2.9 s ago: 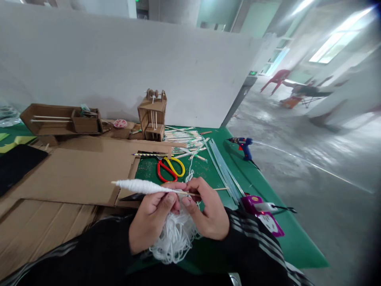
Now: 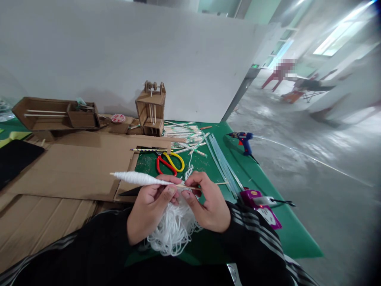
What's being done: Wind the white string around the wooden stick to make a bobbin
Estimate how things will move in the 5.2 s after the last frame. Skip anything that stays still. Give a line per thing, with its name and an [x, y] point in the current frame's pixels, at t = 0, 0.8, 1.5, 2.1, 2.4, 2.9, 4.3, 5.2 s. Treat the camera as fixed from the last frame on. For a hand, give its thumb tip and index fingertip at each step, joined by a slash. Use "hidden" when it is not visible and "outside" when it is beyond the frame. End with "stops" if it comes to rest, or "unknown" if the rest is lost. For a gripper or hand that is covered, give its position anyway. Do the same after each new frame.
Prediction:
wooden stick wound with white string: [148, 180] [150, 178] [151, 179] [150, 180] [151, 178] [153, 179] [169, 178] [189, 160]
tangled bundle of white string: [173, 227] [173, 226] [173, 225] [172, 223] [172, 222] [173, 218] [185, 216] [181, 218]
left hand: [177, 184]/[180, 183] [174, 184]/[177, 182] [175, 185]/[178, 182] [175, 184]/[177, 182] [176, 184]/[176, 182] [172, 185]/[175, 180] [174, 213]/[172, 216] [171, 229]/[183, 208]
right hand: [185, 189]/[185, 188] [187, 188]/[188, 190] [187, 187]/[189, 192] [186, 189]/[186, 189] [186, 189]/[186, 187] [192, 184]/[190, 192] [188, 185]/[187, 188] [201, 176]/[196, 186]

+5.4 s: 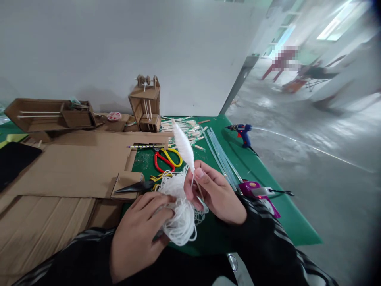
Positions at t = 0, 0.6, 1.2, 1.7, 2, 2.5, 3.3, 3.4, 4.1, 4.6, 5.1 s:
wooden stick wound with white string: [186, 149] [181, 153] [175, 162] [176, 161] [174, 163] [169, 175] [189, 151] [191, 152] [198, 152] [178, 162] [175, 165]
tangled bundle of white string: [179, 210] [165, 217] [166, 213] [170, 215] [168, 216] [166, 218] [167, 213] [165, 213] [169, 218] stops
left hand: [166, 225]/[177, 219] [157, 200]/[162, 189] [170, 200]/[167, 188] [165, 209]/[167, 201] [170, 207]/[179, 194] [162, 209]/[173, 205] [165, 207]/[168, 195] [163, 204]/[163, 194] [170, 206]/[173, 188] [178, 212]/[177, 187] [165, 189]/[170, 190]
right hand: [195, 168]/[194, 181] [190, 176]/[189, 183] [169, 200]/[178, 198] [169, 197]/[178, 197] [167, 202]/[179, 200] [181, 208]/[183, 202] [186, 177]/[185, 181] [188, 178]/[190, 181] [191, 180]/[196, 185] [176, 203]/[177, 195] [175, 201]/[176, 199]

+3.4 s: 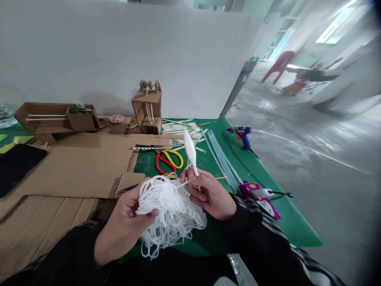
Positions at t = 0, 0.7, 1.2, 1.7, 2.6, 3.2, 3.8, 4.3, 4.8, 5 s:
wooden stick wound with white string: [192, 153] [198, 154] [179, 163] [176, 166] [172, 172] [174, 172] [171, 171] [167, 173] [169, 172] [176, 168]
tangled bundle of white string: [167, 211] [170, 216] [169, 218] [170, 217] [171, 216] [170, 216] [177, 217] stops
left hand: [164, 203]/[165, 193] [172, 205]/[174, 189] [179, 210]/[178, 187] [167, 189]/[172, 190] [170, 193]/[176, 188] [169, 201]/[173, 208] [187, 213]/[186, 195] [188, 216]/[187, 194] [180, 205]/[186, 191] [179, 201]/[185, 188]
right hand: [189, 178]/[190, 182] [191, 181]/[196, 185] [177, 202]/[178, 195] [176, 200]/[177, 198] [174, 204]/[173, 202] [179, 205]/[184, 201] [174, 206]/[178, 204] [175, 212]/[171, 209] [173, 207]/[175, 207] [174, 201]/[181, 200]

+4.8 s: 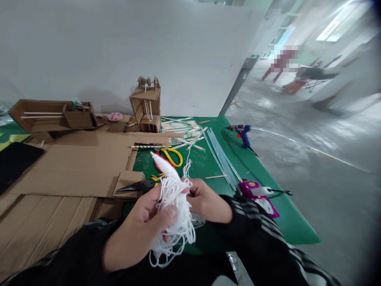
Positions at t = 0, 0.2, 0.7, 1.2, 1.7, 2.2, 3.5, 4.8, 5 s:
wooden stick wound with white string: [168, 170] [175, 166] [190, 159] [197, 149] [183, 151] [172, 165] [187, 169] [185, 174] [190, 171]
tangled bundle of white string: [176, 214] [174, 214] [176, 212] [176, 213] [175, 214] [172, 216] [169, 212] stops
left hand: [180, 204]/[185, 189] [178, 199]/[184, 186] [176, 199]/[183, 190] [171, 205]/[171, 208] [169, 197]/[170, 207] [171, 203]/[174, 191] [171, 197]/[170, 193] [164, 189]/[162, 200] [164, 191]/[163, 204]
right hand: [172, 206]/[175, 206] [173, 200]/[180, 198] [191, 187]/[192, 190] [196, 167]/[194, 173] [186, 170]/[184, 174] [178, 203]/[177, 190] [182, 200]/[184, 200] [185, 204]/[184, 206] [187, 202]/[188, 205]

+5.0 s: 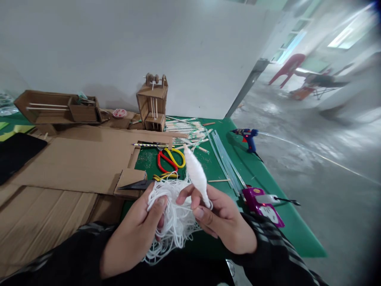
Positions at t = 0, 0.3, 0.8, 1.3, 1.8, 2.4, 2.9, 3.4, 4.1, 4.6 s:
wooden stick wound with white string: [198, 174] [202, 171] [202, 171] [184, 177] [178, 179] [177, 175] [183, 173] [172, 187] stops
left hand: [168, 193]/[167, 207] [172, 198]/[178, 201] [175, 200]/[181, 192] [178, 201]/[180, 195] [183, 209]/[184, 197] [179, 211]/[179, 202] [175, 203]/[176, 203] [175, 204]/[181, 193] [180, 213]/[177, 197] [178, 221]/[182, 196]
right hand: [194, 207]/[194, 210] [196, 203]/[196, 206] [195, 203]/[195, 207] [184, 207]/[187, 209] [181, 213]/[184, 214] [180, 211]/[184, 212] [181, 209]/[186, 207] [183, 215]/[184, 216] [181, 219]/[184, 219] [186, 213]/[188, 219]

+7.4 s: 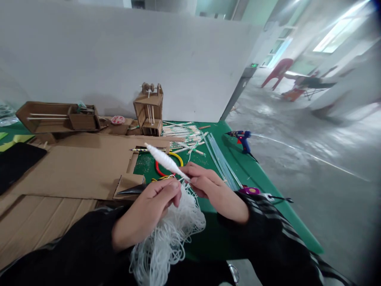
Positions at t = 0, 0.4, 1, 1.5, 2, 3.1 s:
wooden stick wound with white string: [166, 161] [161, 162] [152, 171] [145, 184] [139, 207] [148, 189]
tangled bundle of white string: [167, 235] [169, 230] [167, 229] [161, 230] [157, 238] [168, 223]
left hand: [181, 182]/[176, 206] [172, 188]/[166, 212] [172, 181]/[177, 180] [168, 182]/[173, 182] [158, 207]/[164, 202] [161, 219]/[152, 236]
right hand: [189, 177]/[171, 177] [183, 181]/[189, 181] [182, 182]/[185, 187] [180, 184]/[180, 192] [178, 205]/[177, 206] [186, 193]/[183, 197]

